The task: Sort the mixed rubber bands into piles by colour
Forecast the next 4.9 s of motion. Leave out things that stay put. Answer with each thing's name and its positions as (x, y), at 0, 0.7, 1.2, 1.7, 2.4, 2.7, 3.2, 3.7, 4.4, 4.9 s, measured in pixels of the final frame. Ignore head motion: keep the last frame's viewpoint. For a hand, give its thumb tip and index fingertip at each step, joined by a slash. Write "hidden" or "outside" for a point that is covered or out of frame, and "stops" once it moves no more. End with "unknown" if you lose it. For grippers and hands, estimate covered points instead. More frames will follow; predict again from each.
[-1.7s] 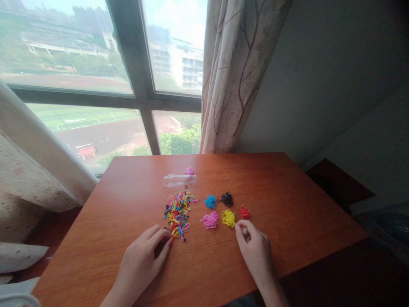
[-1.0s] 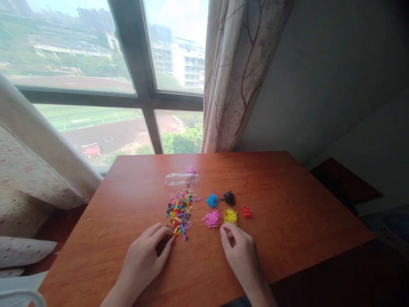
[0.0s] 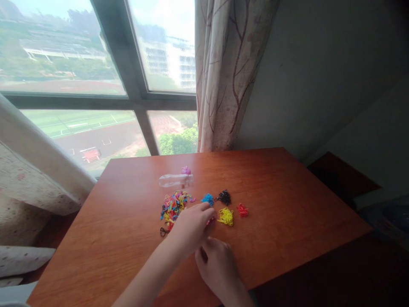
red rubber band: (169, 240) (169, 240) (169, 240) (169, 242) (209, 234) (245, 212) hidden hidden hidden hidden
red rubber band: hidden hidden hidden hidden hidden hidden (170, 231) (170, 232) (192, 227) (246, 208)
left hand: (212, 219)/(214, 223) (205, 208)/(209, 209) (165, 241)/(167, 241) (163, 240)/(166, 241) (164, 241)/(167, 241) (165, 240)/(168, 239) (166, 241)/(168, 241) (168, 240)/(168, 242) (190, 226)/(191, 230) (242, 208)/(242, 209)
right hand: (203, 247)/(199, 253) (201, 248)/(197, 254) (186, 252)/(181, 254) (171, 247)/(172, 243) (209, 234)/(207, 241) (249, 213)/(249, 216) (235, 224)/(233, 223) (199, 252)/(195, 258) (200, 252)/(196, 259) (204, 255)/(196, 259)

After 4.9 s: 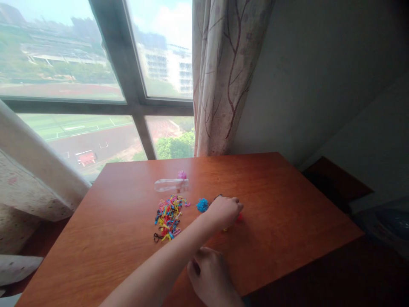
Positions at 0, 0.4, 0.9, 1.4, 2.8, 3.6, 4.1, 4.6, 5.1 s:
pink rubber band: hidden hidden (173, 246) (172, 247) (175, 243) (197, 232) hidden hidden hidden
left hand: (237, 213)/(237, 215) (201, 219)/(206, 216) (160, 242)/(165, 240) (161, 244)/(166, 242) (161, 244)/(166, 242) (160, 244)/(166, 242) (161, 244)/(167, 242) stops
right hand: (197, 262)/(190, 265) (194, 259)/(188, 265) (187, 254)/(184, 257) (179, 251)/(177, 256) (183, 244)/(181, 254) (206, 232)/(201, 239) (183, 239)/(179, 240) (185, 238)/(181, 246) (191, 234)/(188, 242)

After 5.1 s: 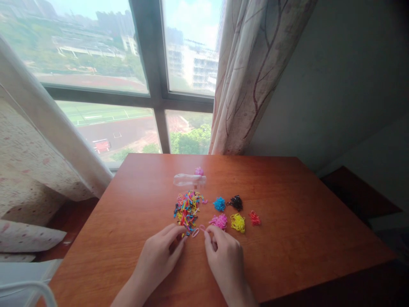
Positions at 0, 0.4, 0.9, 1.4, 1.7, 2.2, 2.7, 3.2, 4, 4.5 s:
pink rubber band: (203, 229) (225, 225) hidden hidden hidden hidden hidden hidden hidden hidden
yellow rubber band: hidden hidden hidden (183, 233) (183, 234) (192, 230) (194, 236) (219, 224) hidden hidden
black rubber band: hidden hidden hidden hidden hidden (194, 233) (196, 239) (212, 238) (236, 236) (239, 200)
left hand: (183, 238)/(187, 236) (181, 237)/(187, 235) (181, 236)/(186, 235) (179, 242)/(179, 241) (178, 241)/(180, 241) (186, 233)/(190, 235) (187, 242)/(191, 243) (216, 224)/(218, 228) (218, 225)/(221, 229) (177, 251)/(182, 249)
right hand: (211, 230)/(206, 237) (230, 227)/(228, 231) (224, 231)/(220, 233) (203, 244)/(198, 251) (202, 245)/(200, 253) (203, 245)/(198, 251) (204, 243)/(198, 244) (208, 255)/(202, 260) (244, 241)/(238, 241) (243, 200)/(241, 199)

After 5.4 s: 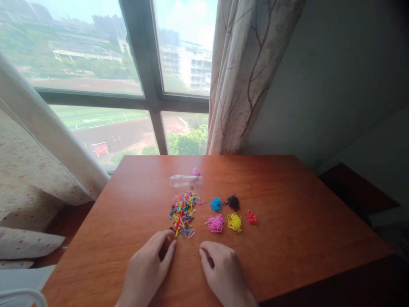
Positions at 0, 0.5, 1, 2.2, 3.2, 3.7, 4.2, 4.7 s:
pink rubber band: (192, 234) (192, 234) (192, 237) (220, 224) hidden hidden hidden hidden
blue rubber band: hidden hidden hidden (188, 232) (187, 233) (191, 233) (217, 204) hidden
right hand: (206, 251)/(200, 256) (204, 250)/(199, 255) (199, 237)/(194, 237) (225, 223)/(222, 226) (194, 239)/(190, 236) (196, 235)/(192, 239) (222, 204)/(219, 206) (209, 237)/(202, 237)

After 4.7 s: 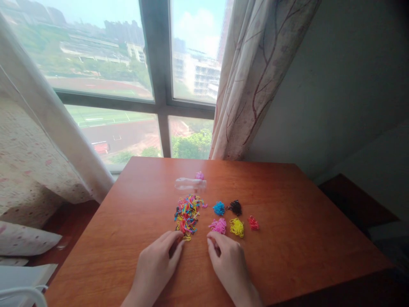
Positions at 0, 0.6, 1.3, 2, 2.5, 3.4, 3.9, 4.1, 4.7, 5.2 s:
yellow rubber band: (187, 239) (185, 239) (241, 231) hidden hidden hidden hidden hidden hidden hidden
black rubber band: hidden hidden hidden hidden hidden (176, 233) (175, 233) (175, 236) (203, 268) (203, 267)
black rubber band: hidden hidden hidden hidden hidden (177, 234) (176, 234) (176, 236) (201, 249) (201, 250)
left hand: (181, 243)/(184, 240) (177, 237)/(179, 235) (177, 237)/(178, 235) (178, 237)/(177, 237) (183, 232)/(182, 236) (173, 239)/(172, 236) (173, 238)/(173, 239) (174, 241)/(173, 242) (190, 236)/(192, 237) (197, 267)/(203, 270)
right hand: (213, 240)/(206, 240) (193, 241)/(189, 242) (242, 234)/(240, 236) (233, 238)/(228, 240) (209, 251)/(206, 256) (208, 251)/(205, 257) (208, 252)/(205, 258) (208, 252)/(206, 258) (208, 252)/(205, 257) (211, 248)/(207, 254)

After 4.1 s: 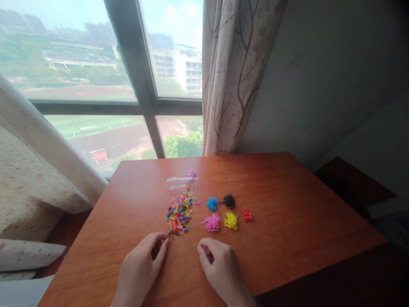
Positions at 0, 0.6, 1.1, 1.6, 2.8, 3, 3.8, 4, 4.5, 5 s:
black rubber band: (168, 236) (197, 265) (197, 264) (186, 244) (219, 202) hidden hidden hidden hidden hidden
black rubber band: (169, 236) (194, 247) (194, 247) (194, 247) (195, 246) (202, 241) (234, 196) (234, 196) (233, 196) hidden
left hand: (166, 241)/(166, 242) (182, 235)/(184, 236) (190, 265)/(197, 266) (178, 246)/(181, 250) (214, 201)/(217, 202) (196, 218)/(199, 219) (167, 246)/(170, 245) stops
right hand: (202, 248)/(199, 255) (201, 249)/(199, 254) (204, 245)/(200, 251) (199, 254)/(199, 257) (203, 252)/(200, 257) (209, 246)/(205, 250) (239, 198)/(238, 200) (239, 198)/(238, 201) (232, 209)/(230, 212) (197, 238)/(193, 230)

